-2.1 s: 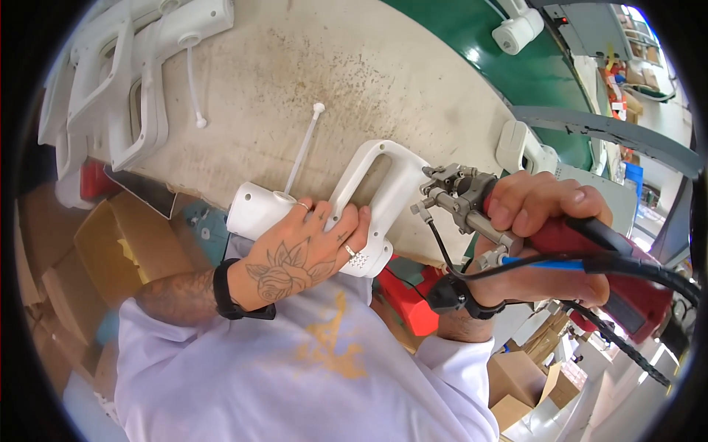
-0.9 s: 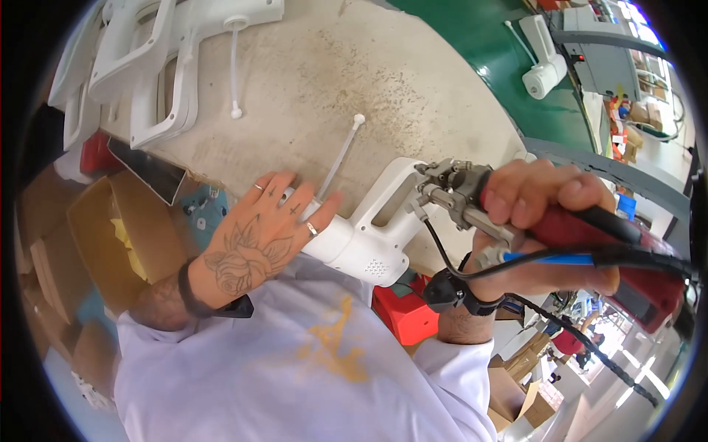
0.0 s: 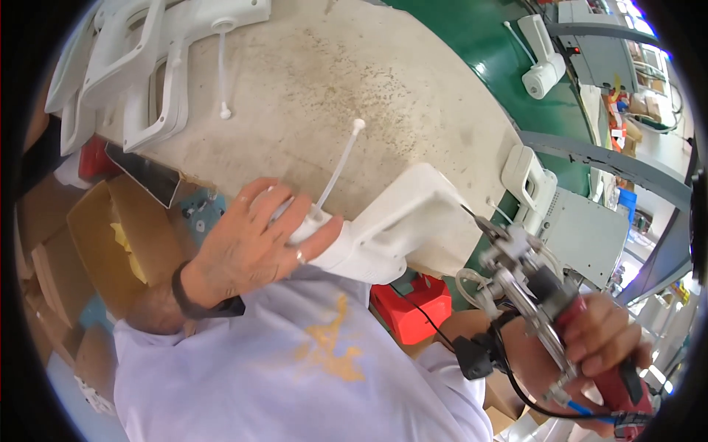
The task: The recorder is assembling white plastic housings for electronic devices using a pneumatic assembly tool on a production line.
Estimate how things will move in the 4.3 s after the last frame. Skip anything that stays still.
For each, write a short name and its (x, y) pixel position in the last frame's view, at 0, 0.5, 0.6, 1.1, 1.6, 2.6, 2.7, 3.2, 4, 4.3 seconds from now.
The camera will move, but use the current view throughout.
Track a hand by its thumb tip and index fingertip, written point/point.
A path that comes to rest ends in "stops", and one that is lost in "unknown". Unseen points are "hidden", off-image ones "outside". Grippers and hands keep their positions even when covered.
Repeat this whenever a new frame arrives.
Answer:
red pneumatic screwdriver: (575, 326) (557, 365) (556, 346) (555, 305) (535, 272) (529, 310) (529, 307) (529, 304) (507, 285) (486, 275)
white plastic gun-shaped housing: (360, 232) (379, 241) (387, 237) (409, 205) (413, 197) (422, 183) (422, 182) (425, 181) (429, 198) (426, 196)
left hand: (296, 232)/(334, 217) (290, 238)/(332, 226) (314, 237)/(345, 211) (345, 220)/(386, 173) unknown
right hand: outside/(651, 376) outside/(613, 409) outside/(598, 395) (574, 432)/(635, 315) (578, 391)/(599, 262) (552, 419)/(595, 311) (552, 418)/(591, 310) (538, 408)/(569, 304) (547, 436)/(609, 288) (533, 412)/(529, 263)

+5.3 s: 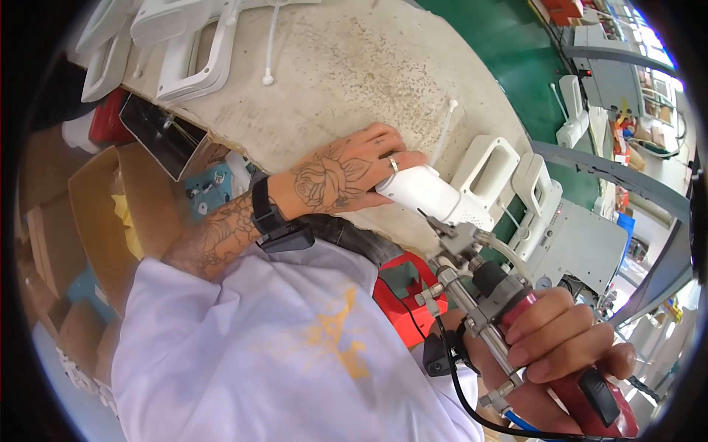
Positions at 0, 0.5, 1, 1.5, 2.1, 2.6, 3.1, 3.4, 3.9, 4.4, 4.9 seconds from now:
red pneumatic screwdriver: (531, 326) (509, 292) (502, 290) (518, 334) (540, 354) (541, 343) (548, 314) (549, 309) (551, 275) (544, 257) (566, 303)
white plastic gun-shaped housing: (448, 193) (449, 195) (452, 186) (497, 37) (538, 18) stops
white plastic gun-shaped housing: (538, 202) (538, 202) (538, 202) (538, 202) (543, 214) (460, 169) (412, 135) (404, 140) (401, 137) (399, 137) (400, 170)
left hand: (382, 198)/(427, 160) (383, 199)/(427, 161) (382, 199)/(423, 161) (456, 77)/(464, 32) (522, 212)/(529, 203) (454, 150)/(479, 155) (405, 178)/(470, 151) (404, 191)/(459, 151) (406, 188)/(457, 152) (404, 190)/(459, 153) (391, 207)/(433, 160)
right hand: outside/(644, 352) (537, 426)/(606, 284) (497, 397)/(508, 270) (535, 394)/(555, 334) (525, 408)/(546, 345) (533, 394)/(555, 336) (561, 394)/(591, 314) (564, 404)/(603, 311) (568, 398)/(618, 273) (565, 364)/(581, 252) (573, 406)/(626, 311)

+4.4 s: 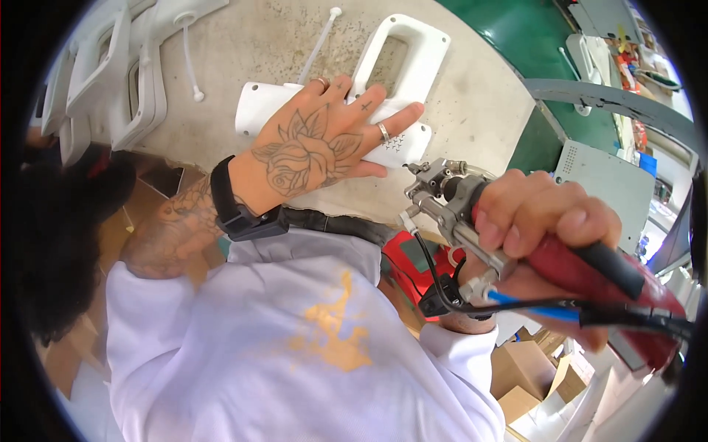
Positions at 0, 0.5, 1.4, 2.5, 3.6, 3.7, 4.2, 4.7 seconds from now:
red pneumatic screwdriver: (531, 238) (571, 301) (568, 289) (550, 270) (574, 176) (576, 171) (597, 173) (534, 115)
white plastic gun-shaped housing: (356, 107) (367, 143) (362, 154) (362, 166) (352, 184) (351, 181) (351, 181) (349, 187)
left hand: (372, 164)/(422, 108) (363, 186)/(393, 124) (359, 183)/(387, 135) (358, 188)/(385, 151) (347, 206)/(402, 174) (347, 204)/(400, 171) (355, 207)/(401, 175) (357, 210)/(398, 179)
right hand: (563, 389)/(587, 231) (568, 441)/(656, 325) (580, 422)/(643, 290) (570, 413)/(630, 274) (628, 311)/(609, 163) (627, 314)/(620, 150) unknown

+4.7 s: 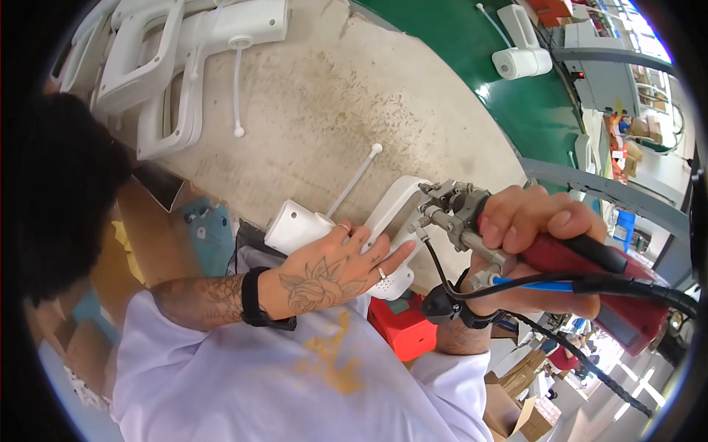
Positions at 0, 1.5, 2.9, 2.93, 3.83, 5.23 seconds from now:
red pneumatic screwdriver: (531, 241) (534, 318) (532, 362) (530, 358) (473, 287) (489, 385)
white plastic gun-shaped housing: (363, 243) (406, 222) (434, 230) (434, 230) (423, 212) (439, 224)
left hand: (367, 263)/(406, 242) (365, 242)/(394, 196) (391, 228)/(415, 195) (382, 228)/(408, 191) (355, 233)/(388, 189) (364, 230)/(394, 189)
right hand: (580, 327)/(565, 210) (557, 416)/(586, 310) outside/(595, 393) outside/(597, 388) (524, 403)/(513, 268) outside/(498, 371)

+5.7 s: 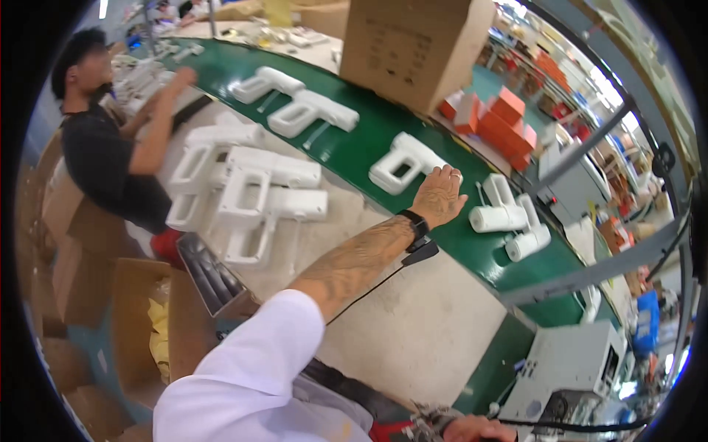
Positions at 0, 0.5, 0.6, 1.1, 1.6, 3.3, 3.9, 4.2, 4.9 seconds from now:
red pneumatic screwdriver: (470, 431) (474, 407) (469, 409) (479, 421) (491, 424) (461, 391) (464, 392) (456, 383) (464, 382)
white plastic gun-shaped housing: (412, 158) (417, 162) (421, 170) (398, 305) (415, 311) (389, 321) (380, 339) stops
left hand: (459, 198)/(450, 175) (414, 177)/(411, 176) (417, 190)/(415, 189) (382, 298)/(385, 291) (413, 335)/(422, 289) (385, 352)/(423, 326) (370, 370)/(396, 336) stops
right hand: outside/(494, 419) outside/(490, 408) outside/(500, 405) outside/(489, 412) (480, 430)/(494, 388) (472, 437)/(475, 370) outside/(498, 381) outside/(479, 376) outside/(500, 364)

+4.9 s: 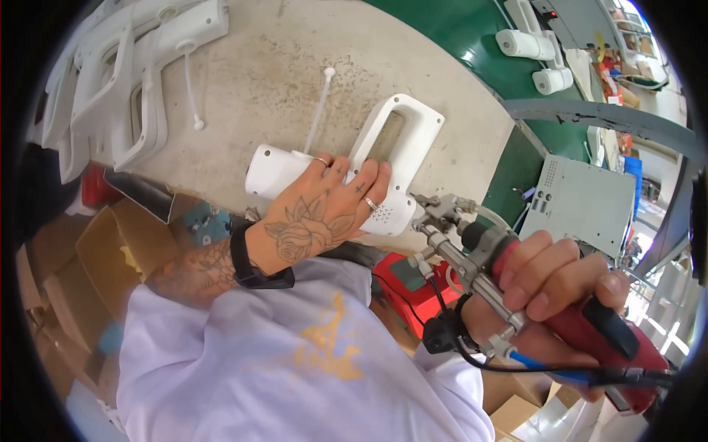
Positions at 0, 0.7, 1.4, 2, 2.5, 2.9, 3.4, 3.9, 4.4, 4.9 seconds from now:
red pneumatic screwdriver: (537, 285) (520, 250) (554, 234) (541, 203) (550, 223) (508, 172) (547, 234) (518, 238) (527, 218) (529, 339)
white plastic gun-shaped housing: (356, 179) (354, 180) (341, 212) (337, 211) (340, 214) (330, 215) (345, 211) (378, 180) (377, 179) (394, 169)
left hand: (357, 219)/(381, 167) (356, 219)/(380, 167) (334, 233)/(361, 205) (332, 235)/(361, 204) (303, 225)/(334, 190) (287, 215)/(313, 185) (301, 221)/(319, 181) (342, 209)/(355, 157) (341, 208)/(355, 157) (358, 191)/(367, 149)
right hand: (575, 416)/(621, 282) (558, 366)/(545, 230) (597, 372)/(636, 215) (595, 308)/(576, 173) (603, 409)/(669, 202) (590, 344)/(575, 126) (609, 396)/(641, 201) (557, 396)/(600, 205) (550, 303)/(557, 180) outside/(586, 385)

